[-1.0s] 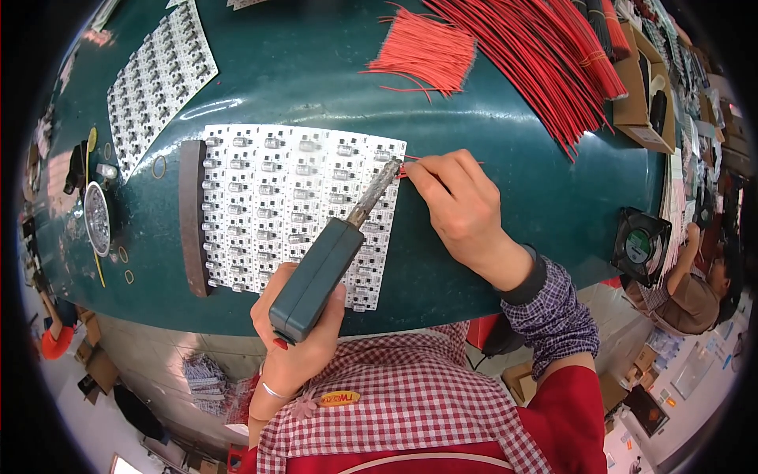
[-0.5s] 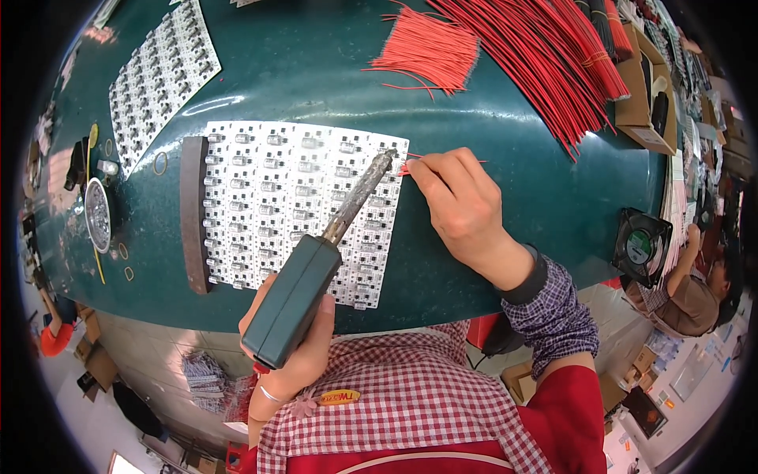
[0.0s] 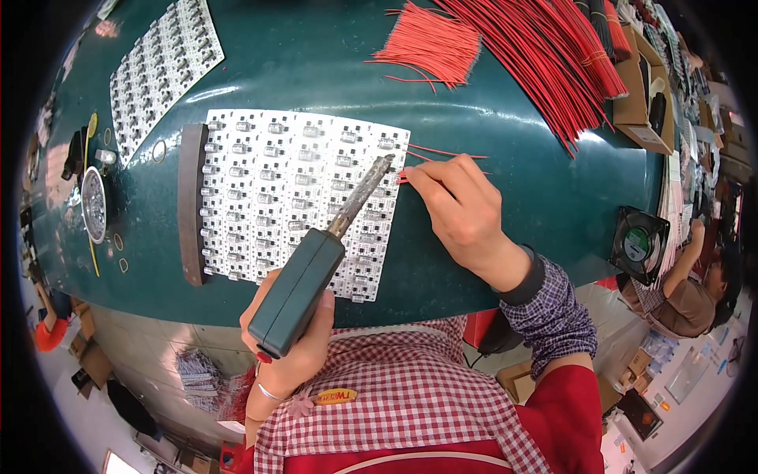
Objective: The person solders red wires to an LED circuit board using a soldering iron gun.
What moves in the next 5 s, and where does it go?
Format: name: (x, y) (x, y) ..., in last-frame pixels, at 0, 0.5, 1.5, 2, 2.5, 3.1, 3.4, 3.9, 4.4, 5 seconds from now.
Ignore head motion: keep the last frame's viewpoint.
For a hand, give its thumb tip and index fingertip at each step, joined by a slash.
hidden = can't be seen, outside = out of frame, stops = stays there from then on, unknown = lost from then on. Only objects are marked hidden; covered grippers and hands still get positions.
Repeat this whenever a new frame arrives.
dark green soldering gun: (306, 281) (322, 270) (305, 290) (321, 276) (328, 280) (306, 296) (317, 292) (325, 293) (306, 304) (321, 297)
small bunch of red wires: (404, 178) (405, 178) (404, 189) (405, 182) (404, 185) (399, 194) (400, 197) (400, 198) stops
left hand: (321, 292)/(311, 276) (332, 288)/(326, 280) (320, 300)/(310, 283) (331, 293)/(326, 280) (334, 296)/(328, 289) (326, 306)/(311, 288) (329, 307)/(320, 293) (332, 308)/(326, 301) (325, 313)/(313, 297) (329, 312)/(325, 303)
right hand: (422, 191)/(418, 171) (427, 187)/(414, 170) (423, 198)/(418, 181) (424, 192)/(414, 175) (423, 195)/(412, 176) (421, 197)/(412, 186) (419, 202)/(410, 191) (420, 203)/(411, 192) (418, 211)/(412, 198) (418, 211)/(408, 198)

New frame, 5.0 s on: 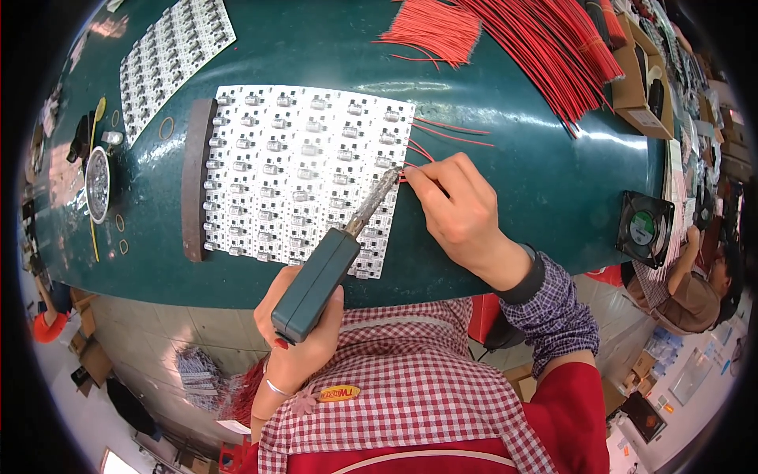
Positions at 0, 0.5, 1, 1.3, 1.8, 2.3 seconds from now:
dark green soldering gun: (323, 274) (306, 288) (314, 287) (316, 289) (324, 288) (309, 300)
small bunch of red wires: (404, 179) (403, 178) (402, 186) (400, 190) stops
left hand: (331, 290)/(328, 280) (322, 296)/(316, 282) (328, 299)/(318, 281) (327, 302)/(320, 288) (330, 304)/(324, 292) (322, 307)/(313, 290)
right hand: (423, 187)/(414, 172) (424, 183)/(413, 169) (423, 193)/(414, 181) (421, 198)/(411, 185) (422, 197)/(411, 185) (419, 202)/(413, 191)

